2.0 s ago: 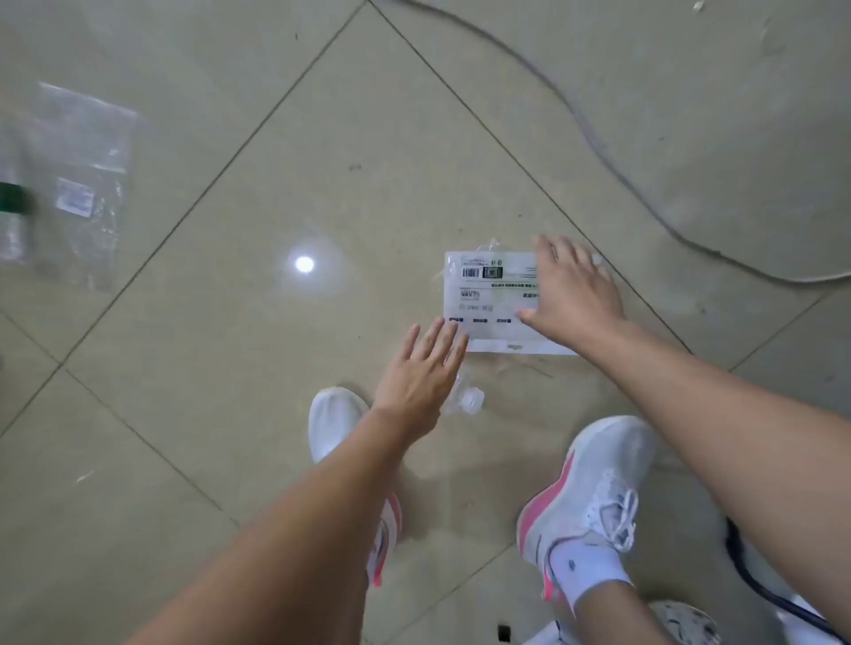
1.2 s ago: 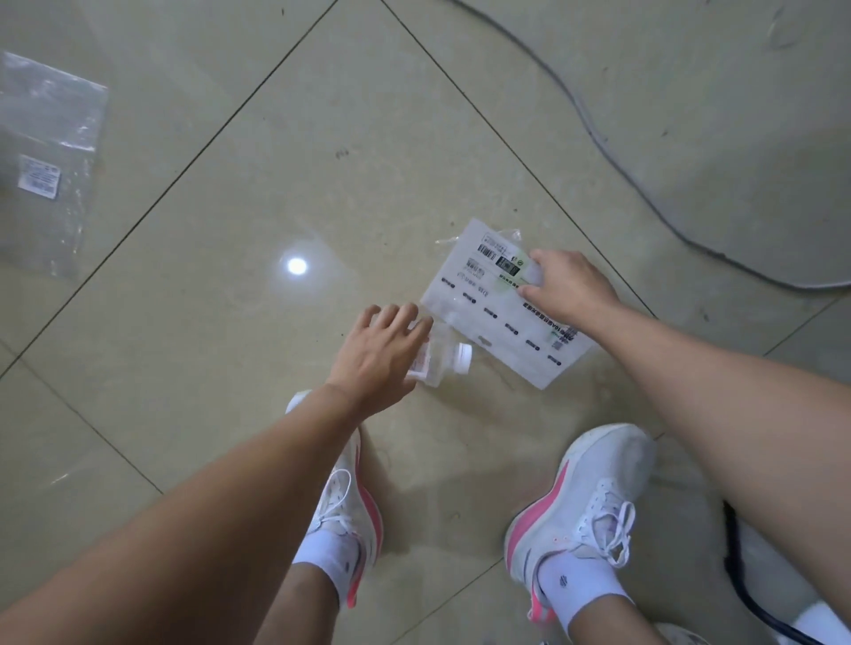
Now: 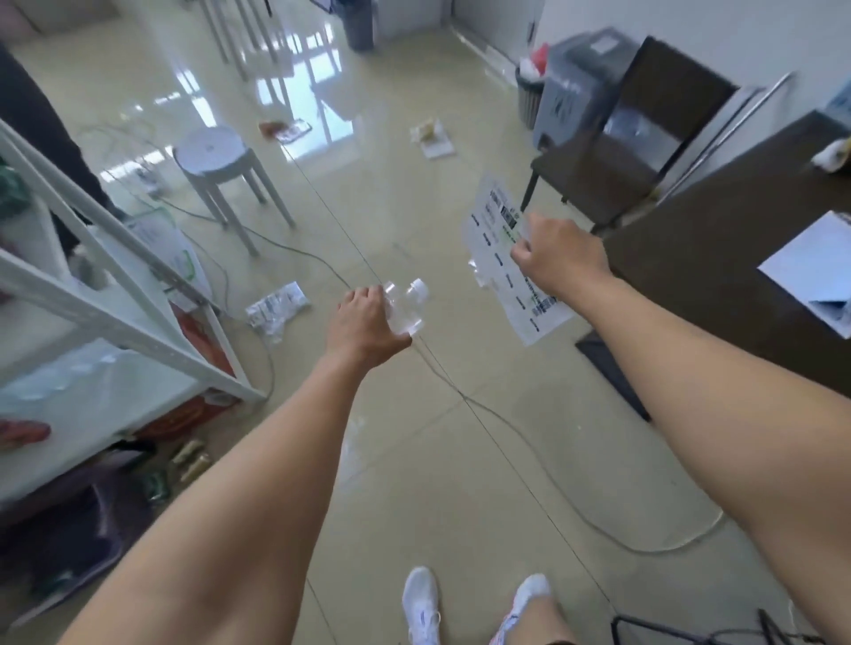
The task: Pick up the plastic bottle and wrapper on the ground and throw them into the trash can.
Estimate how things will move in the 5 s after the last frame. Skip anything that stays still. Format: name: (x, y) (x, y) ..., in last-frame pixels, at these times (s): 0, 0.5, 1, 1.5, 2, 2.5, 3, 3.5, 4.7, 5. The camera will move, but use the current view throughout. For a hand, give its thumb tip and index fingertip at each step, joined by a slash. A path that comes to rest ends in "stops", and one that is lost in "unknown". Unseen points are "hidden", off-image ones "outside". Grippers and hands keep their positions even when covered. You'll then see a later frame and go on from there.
small clear bottle with white cap: (400, 309) (387, 166) (369, 35) outside outside outside outside outside outside outside
white wrapper with green print and barcode: (515, 263) (493, 90) outside outside outside outside outside outside outside outside
left hand: (413, 330)/(387, 299) (389, 205)/(368, 185) (371, 75)/(357, 64) outside outside outside outside outside outside outside
right hand: (528, 241)/(536, 239) (510, 80)/(508, 80) outside outside outside outside outside outside outside outside

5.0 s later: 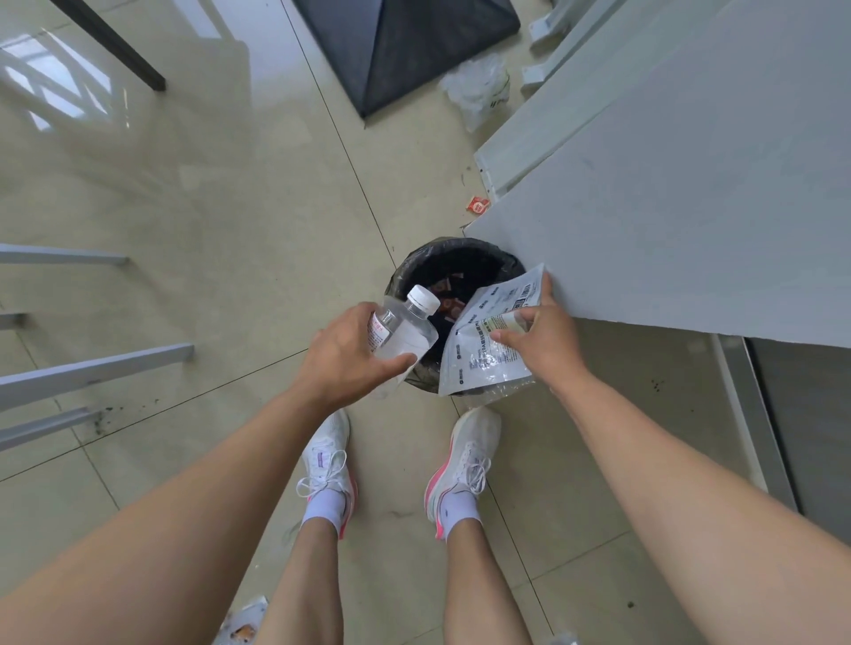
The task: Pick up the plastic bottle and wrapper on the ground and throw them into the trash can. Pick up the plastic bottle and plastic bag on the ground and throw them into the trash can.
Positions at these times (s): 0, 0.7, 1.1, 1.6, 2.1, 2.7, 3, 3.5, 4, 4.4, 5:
small clear bottle with white cap: (403, 334) (409, 329) (388, 320) (375, 315) (393, 324) (455, 329) (455, 329) (455, 329) hidden hidden hidden
white wrapper with green print and barcode: (487, 339) (475, 354) (458, 315) (456, 308) (443, 328) (463, 326) (463, 326) (463, 326) hidden hidden hidden
left hand: (412, 352)/(383, 315) (425, 348)/(396, 318) (409, 327)/(379, 306) (394, 325)/(365, 303) (407, 342)/(381, 318) (457, 328)/(428, 295) (418, 369)/(379, 311) unknown
right hand: (495, 338)/(523, 340) (476, 336)/(490, 312) (471, 303)/(484, 288) (464, 304)/(462, 294) (445, 303)/(452, 281) (523, 320)/(522, 299) (500, 319)/(504, 282) unknown

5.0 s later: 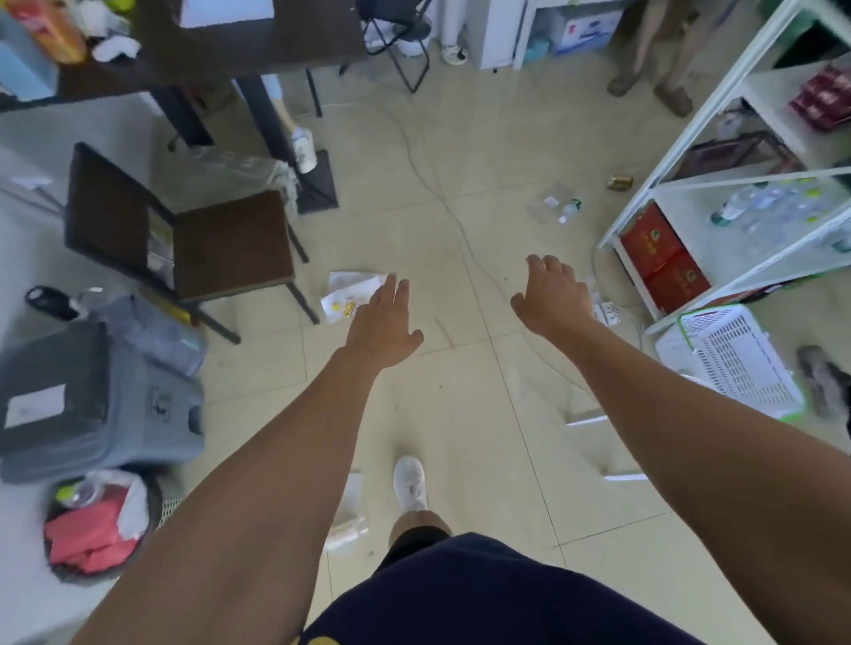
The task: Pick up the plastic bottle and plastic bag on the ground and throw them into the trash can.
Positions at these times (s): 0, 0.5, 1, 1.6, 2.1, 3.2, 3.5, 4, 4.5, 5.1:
clear plastic bag with small label: (548, 206) (548, 206) (548, 206) (548, 206) (548, 206) (547, 195) (543, 200) (574, 145) (617, 60) (641, 83)
clear bottle with green label: (569, 211) (569, 211) (569, 211) (569, 211) (569, 211) (569, 211) (566, 208) (597, 161) (644, 76) (648, 94)
left hand: (416, 331)/(402, 280) (484, 159)/(490, 117) (537, 53)/(545, 21) (565, 63)/(570, 47) (552, 165)/(562, 151) (556, 173)/(554, 177) (548, 180)/(551, 181) (573, 125)/(573, 124) (618, 28)/(622, 34) (638, 48)/(649, 56)
right hand: (528, 297)/(533, 267) (573, 153)/(586, 136) (609, 52)/(626, 35) (625, 60)/(639, 51) (590, 160)/(600, 155) (572, 188)/(584, 194) (563, 193)/(574, 200) (595, 143)/(606, 148) (644, 44)/(657, 55) (656, 44)/(660, 56)

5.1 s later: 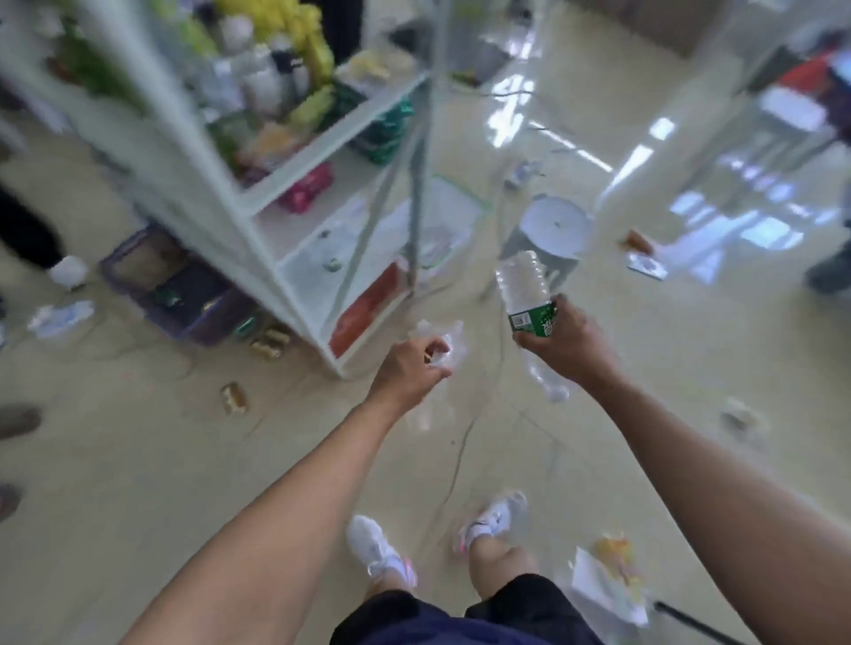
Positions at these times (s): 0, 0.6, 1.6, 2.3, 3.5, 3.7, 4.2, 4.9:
clear plastic bag with small label: (439, 356) (830, 331) outside outside outside outside hidden hidden
clear bottle with green label: (532, 321) outside outside outside outside outside outside hidden
left hand: (449, 373)/(447, 353) outside outside outside outside outside outside outside
right hand: (516, 332)/(543, 316) outside outside outside outside outside outside outside

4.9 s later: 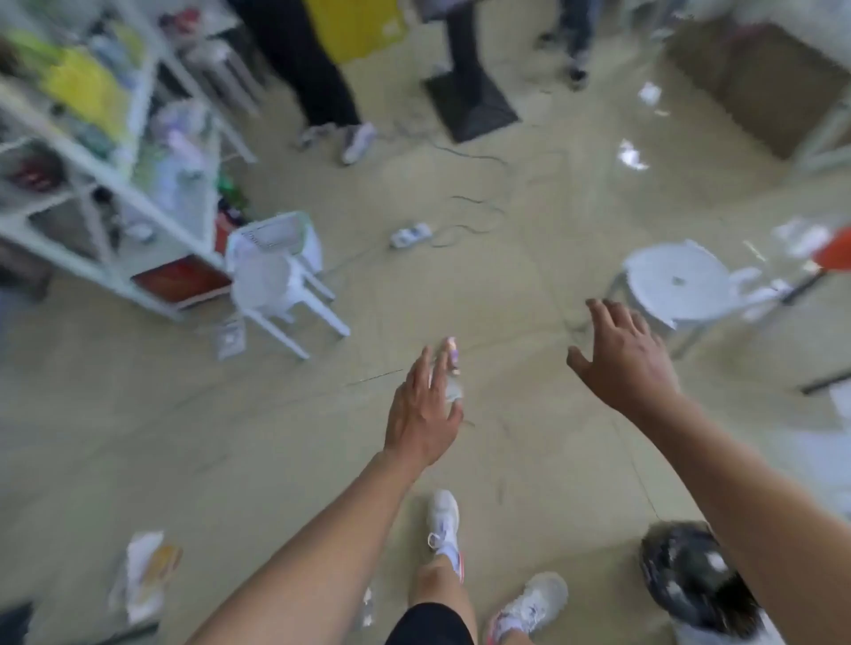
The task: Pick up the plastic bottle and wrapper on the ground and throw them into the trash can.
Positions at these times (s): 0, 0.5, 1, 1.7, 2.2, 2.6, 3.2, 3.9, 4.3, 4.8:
white wrapper with black text: (231, 338) (231, 338) (231, 338) (231, 338) (231, 338) (231, 338) (234, 339) (120, 329) outside outside
clear ribbed bottle without label: hidden hidden (222, 335) (222, 335) (222, 335) (222, 335) (219, 335) (132, 303) (15, 278) outside
left hand: (457, 400)/(438, 352) (128, 508)/(76, 495) (71, 409)/(36, 404) (28, 308)/(4, 306) (93, 315)/(84, 315) (184, 340)/(177, 337) (216, 345)/(212, 348) (106, 334)/(110, 334) outside outside
right hand: (569, 347)/(594, 299) (164, 409)/(153, 367) (88, 323)/(78, 293) (55, 252)/(49, 236) (111, 285)/(113, 272) (178, 317)/(180, 309) (203, 337)/(211, 328) (105, 305)/(120, 297) outside outside

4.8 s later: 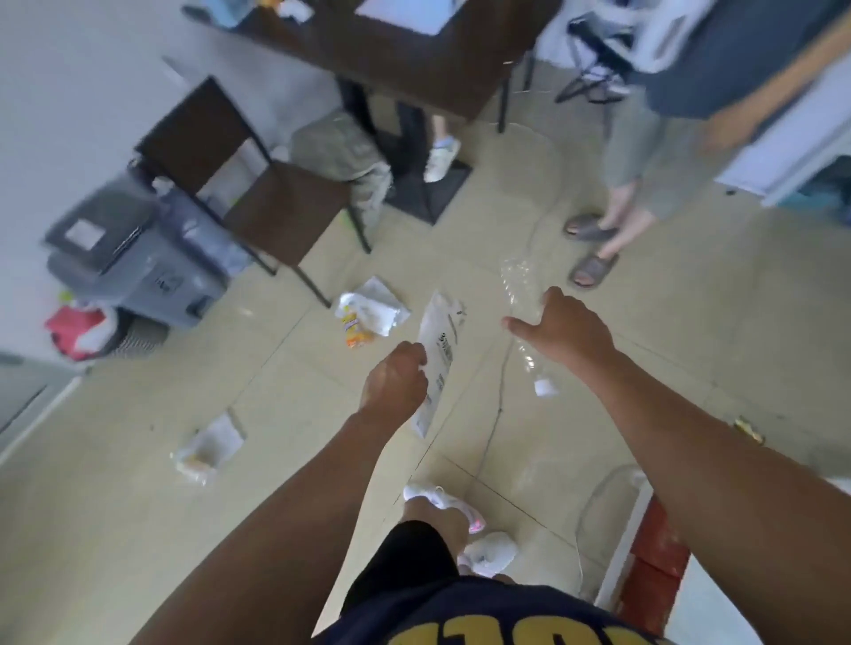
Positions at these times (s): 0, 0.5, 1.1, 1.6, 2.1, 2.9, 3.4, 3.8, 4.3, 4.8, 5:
white wrapper with black text: (436, 359) (261, 392) (107, 486) outside outside outside outside outside outside outside hidden
clear ribbed bottle without label: (528, 323) (284, 283) (61, 381) outside outside outside outside outside outside outside hidden
left hand: (415, 370)/(421, 359) (237, 415)/(243, 403) (84, 516)/(83, 509) outside outside outside outside outside outside outside outside
right hand: (503, 317)/(546, 311) (263, 299)/(288, 262) (36, 406)/(45, 359) outside outside outside outside outside outside outside outside

